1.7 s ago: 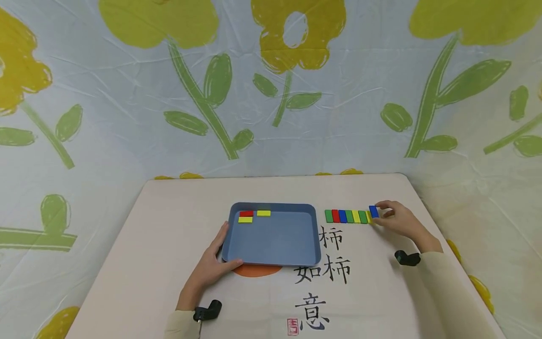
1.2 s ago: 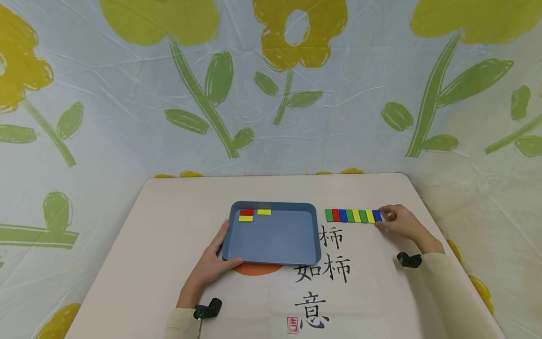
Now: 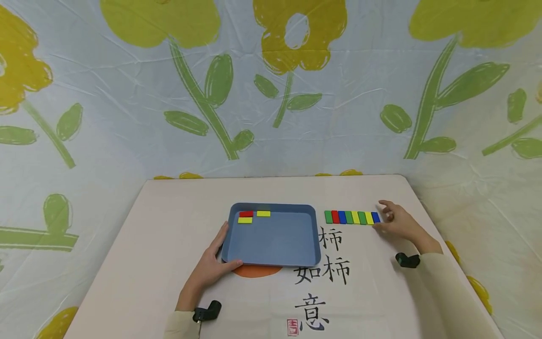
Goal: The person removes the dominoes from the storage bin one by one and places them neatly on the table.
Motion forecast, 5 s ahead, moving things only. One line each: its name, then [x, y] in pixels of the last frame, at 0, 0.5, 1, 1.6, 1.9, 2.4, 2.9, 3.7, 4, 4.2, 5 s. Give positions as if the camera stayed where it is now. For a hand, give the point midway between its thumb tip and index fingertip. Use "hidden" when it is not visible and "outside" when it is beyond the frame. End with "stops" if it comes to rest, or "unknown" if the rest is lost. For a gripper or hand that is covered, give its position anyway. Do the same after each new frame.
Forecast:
red domino: [246, 214] [246, 214] [246, 214] [246, 214] [246, 214] [253, 221] [253, 222] [253, 222] [254, 223] [254, 223] [278, 215]
right hand: [378, 215] [352, 202] [302, 204] [258, 220] [247, 221] [251, 227] [252, 224] [251, 224] [252, 226] [253, 226] [278, 217]

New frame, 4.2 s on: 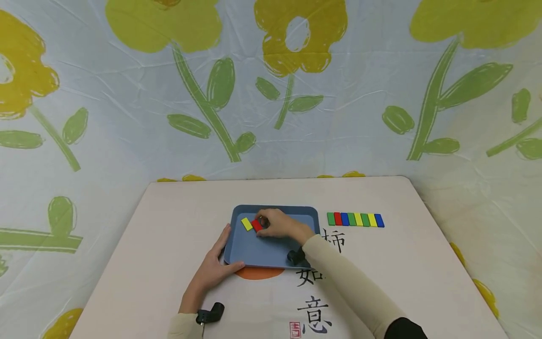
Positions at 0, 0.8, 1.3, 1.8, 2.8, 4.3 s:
red domino: [257, 225] [280, 217] [316, 208] [360, 214] [387, 218] [386, 220]
right hand: [256, 228] [280, 219] [317, 211] [362, 217] [389, 223] [389, 223]

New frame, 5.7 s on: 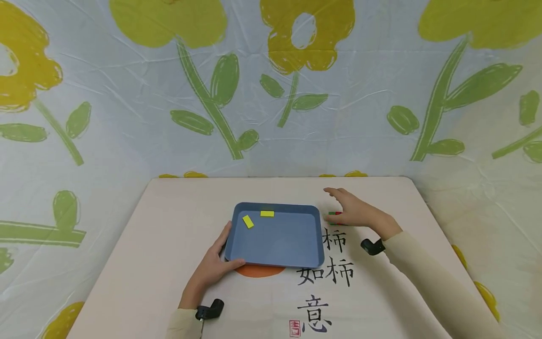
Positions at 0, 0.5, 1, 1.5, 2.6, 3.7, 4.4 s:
yellow domino: [248, 221] [248, 221] [248, 221] [248, 221] [251, 222] [296, 212] [361, 210]
right hand: [326, 204] [281, 218] [252, 223] [246, 221] [249, 225] [297, 215] [363, 213]

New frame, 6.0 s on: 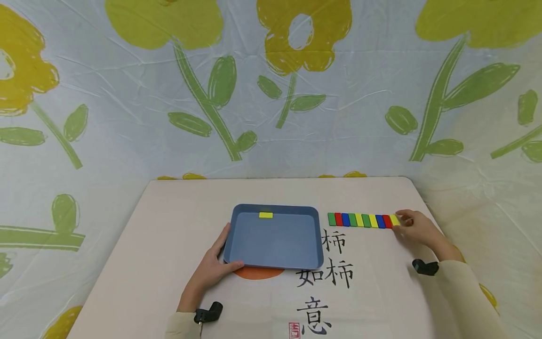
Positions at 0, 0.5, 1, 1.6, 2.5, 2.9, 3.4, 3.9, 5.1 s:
yellow domino: [266, 215] [266, 215] [266, 215] [266, 215] [264, 217] [264, 219] [263, 227] stops
right hand: [397, 223] [375, 211] [335, 209] [289, 220] [268, 224] [265, 224] [262, 231] stops

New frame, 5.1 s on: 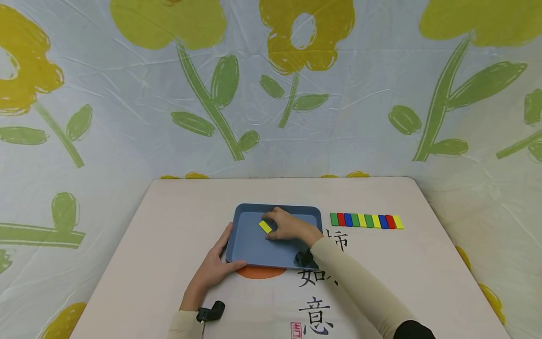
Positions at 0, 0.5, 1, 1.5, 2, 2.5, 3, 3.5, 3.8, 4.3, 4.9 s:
yellow domino: [265, 227] [266, 226] [271, 224] [282, 219] [297, 211] [317, 208] [343, 208] [370, 211] [383, 215] [396, 218] [406, 220]
right hand: [263, 229] [264, 229] [269, 226] [281, 221] [296, 214] [317, 210] [343, 210] [371, 214] [383, 217] [396, 221] [407, 224]

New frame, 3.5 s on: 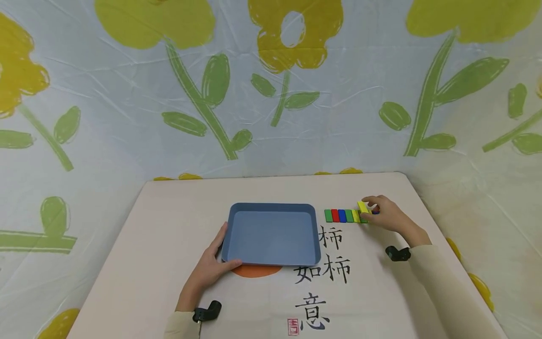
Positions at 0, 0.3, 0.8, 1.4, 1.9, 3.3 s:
yellow domino: [363, 207] [375, 210] [389, 213] [398, 215] [398, 215] hidden
right hand: [364, 210] [376, 212] [389, 216] [399, 218] [399, 219] unknown

